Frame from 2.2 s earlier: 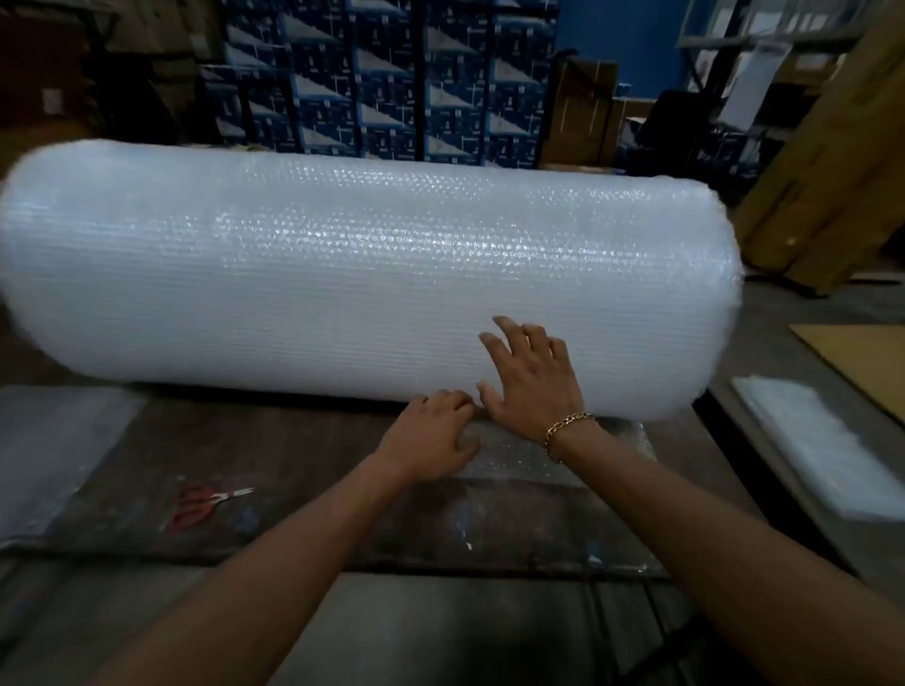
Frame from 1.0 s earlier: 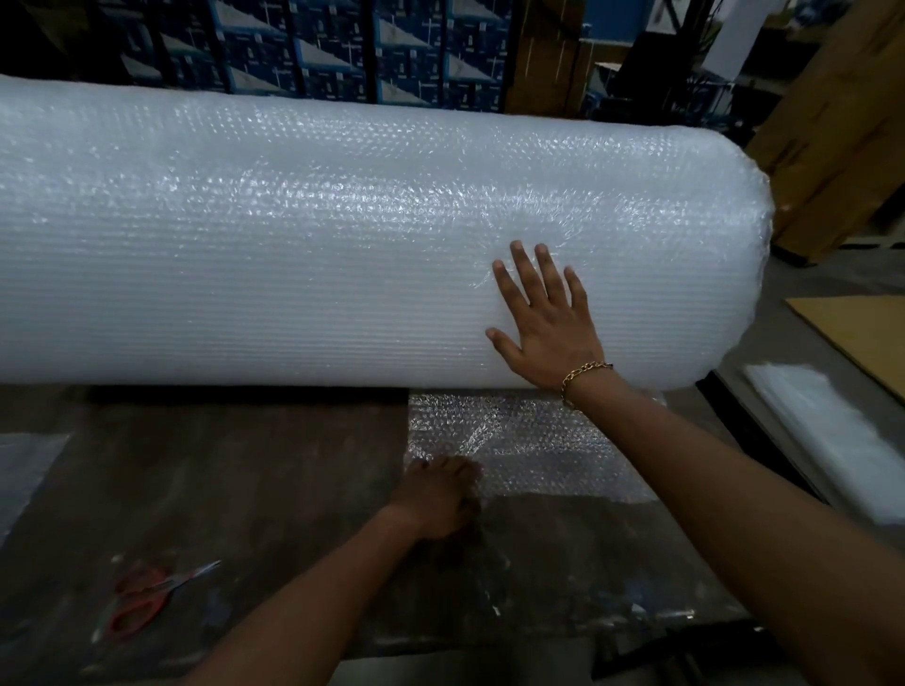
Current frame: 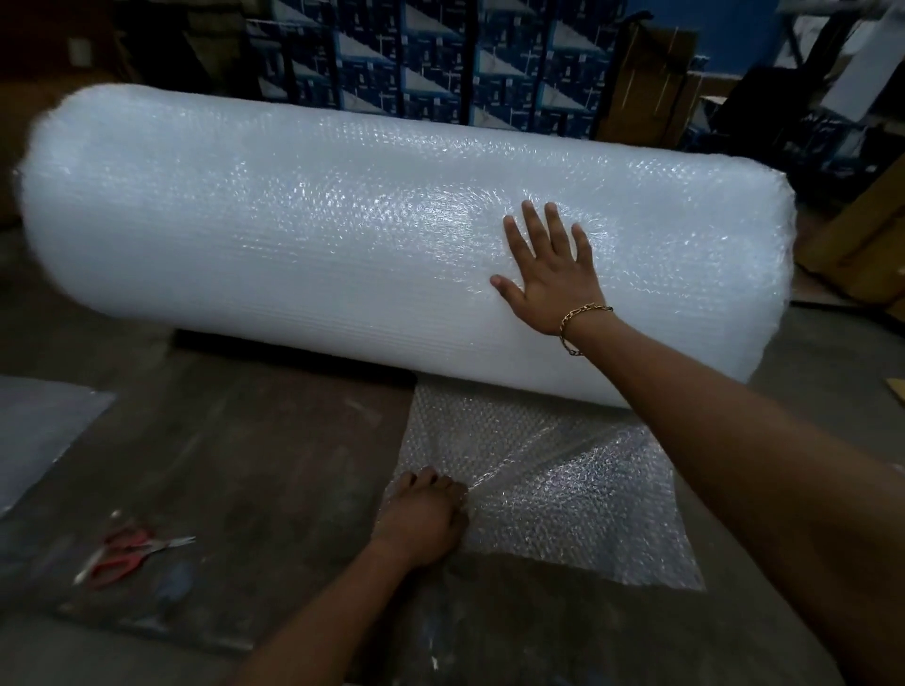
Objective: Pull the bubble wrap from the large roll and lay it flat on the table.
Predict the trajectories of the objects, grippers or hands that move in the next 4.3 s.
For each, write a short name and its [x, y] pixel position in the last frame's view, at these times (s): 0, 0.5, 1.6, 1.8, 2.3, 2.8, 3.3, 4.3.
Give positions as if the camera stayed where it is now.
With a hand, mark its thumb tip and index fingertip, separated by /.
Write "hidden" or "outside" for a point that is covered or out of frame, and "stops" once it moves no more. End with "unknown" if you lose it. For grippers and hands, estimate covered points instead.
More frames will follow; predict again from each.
large bubble wrap roll: [410, 248] [438, 244] [427, 226] [428, 224] [426, 226] [421, 228] [425, 230] [439, 240]
left hand: [466, 508]/[459, 491] [464, 500]/[457, 471] [473, 483]/[473, 441] [476, 486]/[471, 450] [482, 488]/[474, 447] [452, 454]/[420, 424] [431, 459]/[430, 461] [504, 498]/[487, 518]
right hand: [499, 274]/[515, 219] [500, 258]/[515, 207] [512, 226]/[532, 197] [512, 221]/[532, 193] [509, 242]/[533, 203] [507, 249]/[531, 207] [508, 250]/[532, 209] [510, 271]/[530, 218]

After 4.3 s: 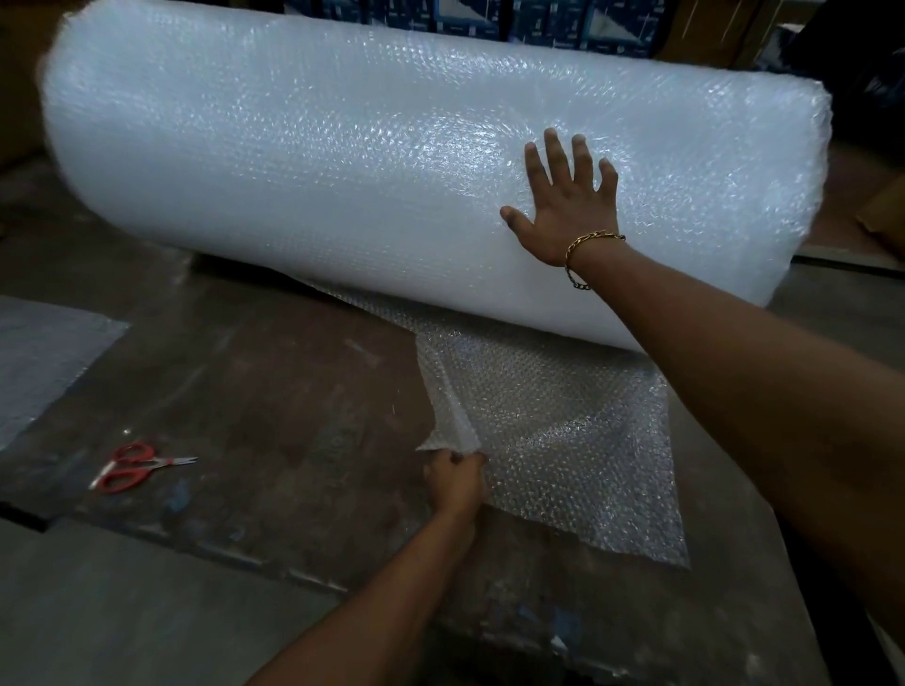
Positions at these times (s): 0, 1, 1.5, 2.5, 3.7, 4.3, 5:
large bubble wrap roll: [436, 173] [399, 169] [397, 172] [399, 183] [451, 165] [443, 161] [452, 158]
left hand: [490, 444]/[473, 462] [447, 466]/[456, 458] [433, 503]/[437, 495] [421, 513]/[415, 534] [439, 496]/[429, 441] [453, 472]/[443, 439] [461, 468]/[446, 440]
right hand: [510, 209]/[537, 150] [508, 222]/[535, 158] [496, 218]/[526, 155] [503, 221]/[535, 161] [546, 119]/[569, 92] [522, 147]/[572, 123] [525, 141]/[571, 103]

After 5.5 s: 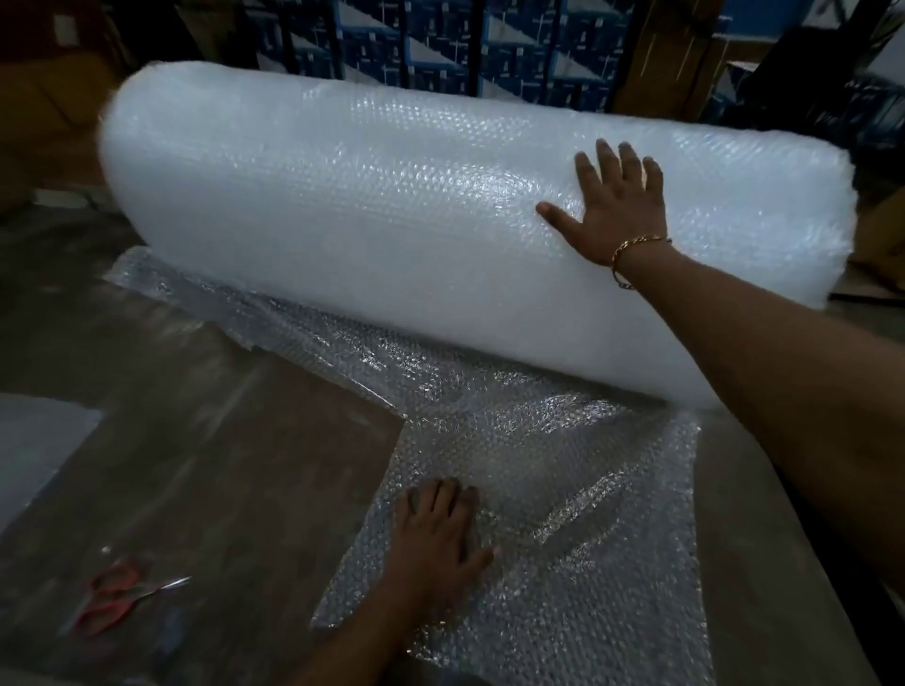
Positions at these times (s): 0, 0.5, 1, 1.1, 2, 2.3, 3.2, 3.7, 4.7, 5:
large bubble wrap roll: [474, 223] [454, 236] [461, 243] [455, 225] [463, 217] [455, 224] [432, 235] [453, 212] stops
left hand: [494, 548]/[470, 500] [488, 507]/[479, 449] [489, 498]/[476, 451] [489, 494]/[474, 447] [491, 524]/[475, 466] [492, 552]/[466, 481] [478, 570]/[457, 496] [476, 567]/[455, 494] [455, 607]/[443, 531] [444, 609]/[426, 530]
right hand: [545, 204]/[587, 157] [494, 373]/[499, 325] [519, 369]/[506, 299] [521, 363]/[508, 293] [524, 343]/[513, 272] [522, 357]/[510, 292] [542, 366]/[529, 307] [542, 368]/[533, 304] [550, 609]/[571, 558] [538, 609]/[556, 551]

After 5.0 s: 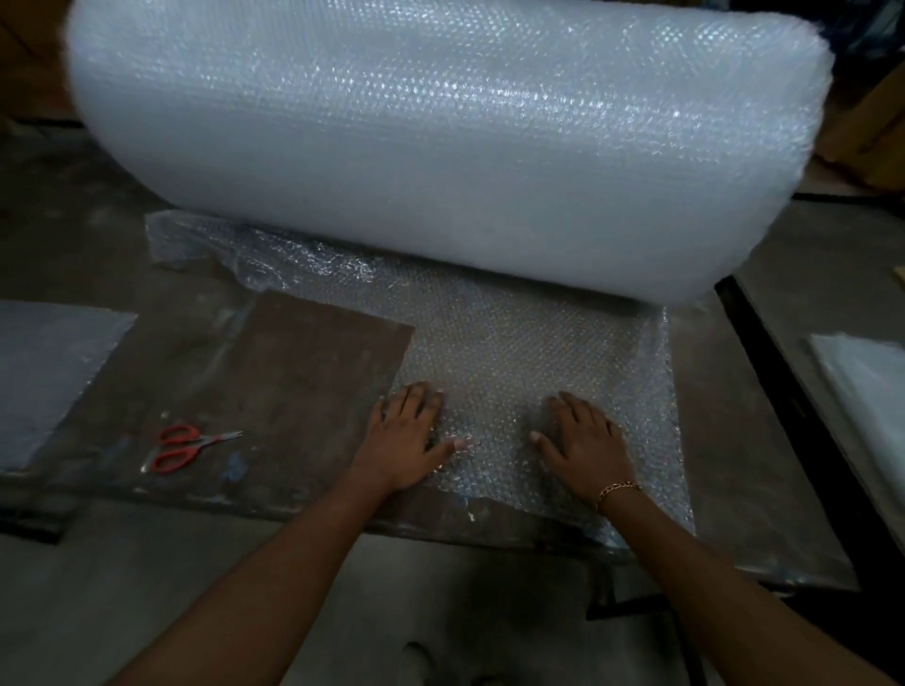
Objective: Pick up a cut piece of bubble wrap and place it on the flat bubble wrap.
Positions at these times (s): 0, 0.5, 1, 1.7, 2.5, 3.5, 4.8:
square bubble wrap piece: [50, 371] [50, 371] [50, 371] [131, 403] [224, 383] [457, 377] [484, 421]
left hand: [461, 434]/[440, 387] [295, 421]/[272, 390] [67, 413]/[59, 397] [96, 380]/[107, 361] [42, 372]/[55, 357] [352, 348]/[371, 326] [401, 390]/[408, 370]
right hand: [537, 430]/[551, 397] [358, 410]/[367, 371] [116, 389]/[151, 367] [109, 356]/[120, 342] [206, 344]/[197, 325] [514, 376]/[511, 349] [565, 428]/[577, 402]

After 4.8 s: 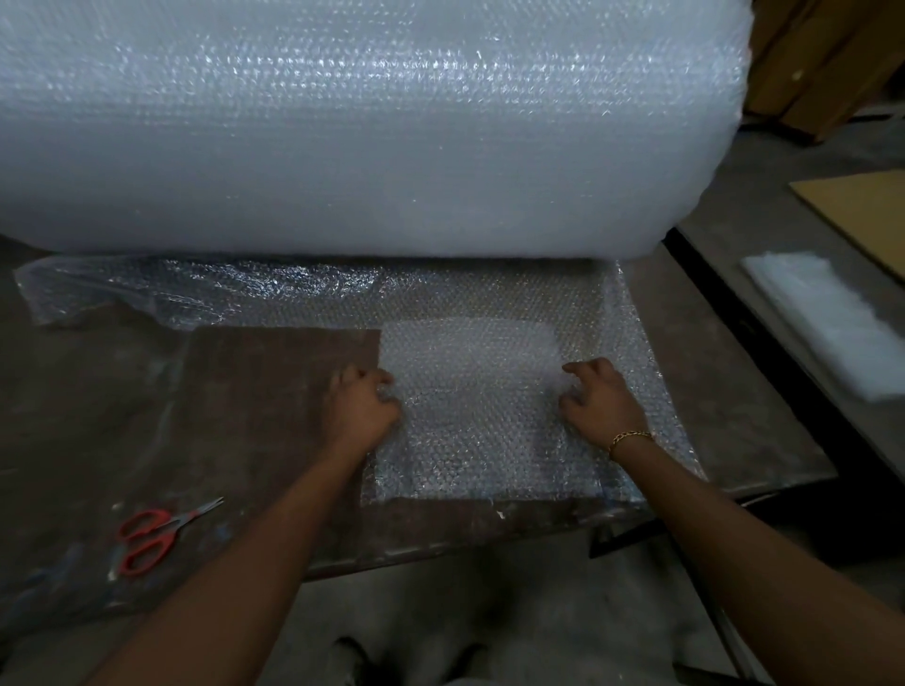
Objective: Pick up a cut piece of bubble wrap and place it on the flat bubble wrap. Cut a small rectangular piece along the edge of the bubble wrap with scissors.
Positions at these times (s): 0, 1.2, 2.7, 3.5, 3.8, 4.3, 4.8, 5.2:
red-handled scissors: [163, 533] [163, 533] [163, 533] [163, 533] [163, 533] [170, 524] [196, 536] [322, 471]
left hand: [389, 404]/[390, 381] [472, 404]/[444, 361] [462, 416]/[456, 379] [437, 422]/[408, 381] [318, 459]/[306, 434] [174, 529]/[164, 520] [223, 506]/[205, 510] [328, 440]/[335, 434]
right hand: [563, 400]/[566, 372] [505, 397]/[526, 356] [467, 408]/[479, 377] [502, 424]/[525, 379] [374, 455]/[383, 415] [189, 559]/[210, 539] [225, 555]/[235, 536] [322, 491]/[317, 484]

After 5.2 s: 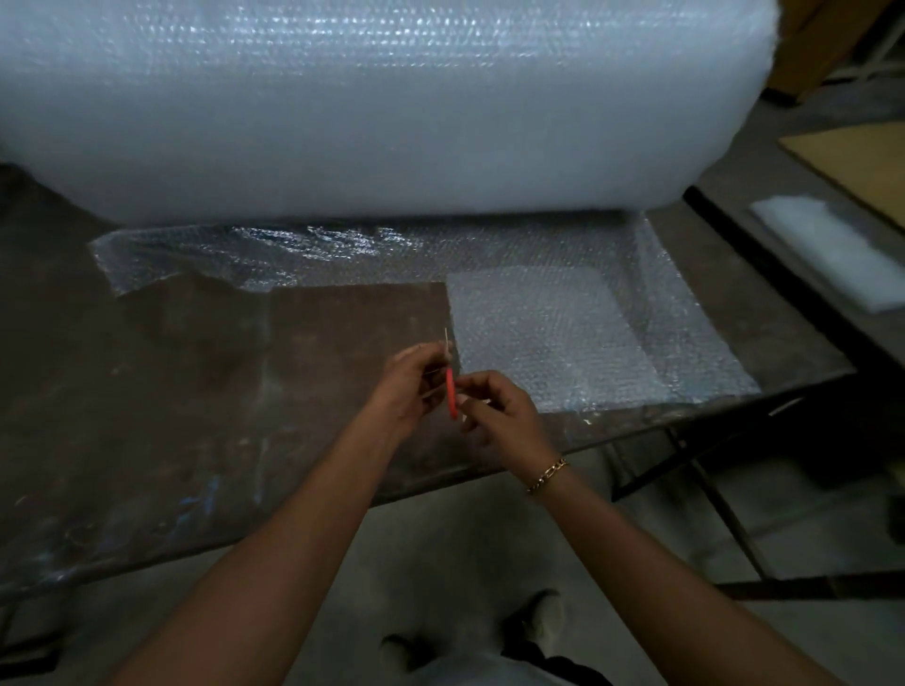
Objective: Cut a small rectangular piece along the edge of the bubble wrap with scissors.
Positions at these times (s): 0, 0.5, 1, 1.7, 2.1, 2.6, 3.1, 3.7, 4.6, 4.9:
red-handled scissors: [451, 382] [669, 396] [708, 426] [707, 433] [703, 416] [708, 405] [704, 416] [693, 415] stops
left hand: [446, 359]/[455, 352] [659, 368]/[668, 365] [666, 406]/[656, 392] [664, 392]/[655, 390] [674, 400]/[661, 381] [672, 403]/[657, 369] [654, 392]/[652, 382] stops
right hand: [456, 397]/[455, 389] [662, 401]/[663, 389] [698, 423]/[691, 423] [704, 433]/[693, 444] [700, 415]/[685, 428] [706, 402]/[688, 416] [695, 414]/[689, 428] [687, 409]/[671, 430] [683, 419]/[672, 445] [682, 409]/[670, 440]

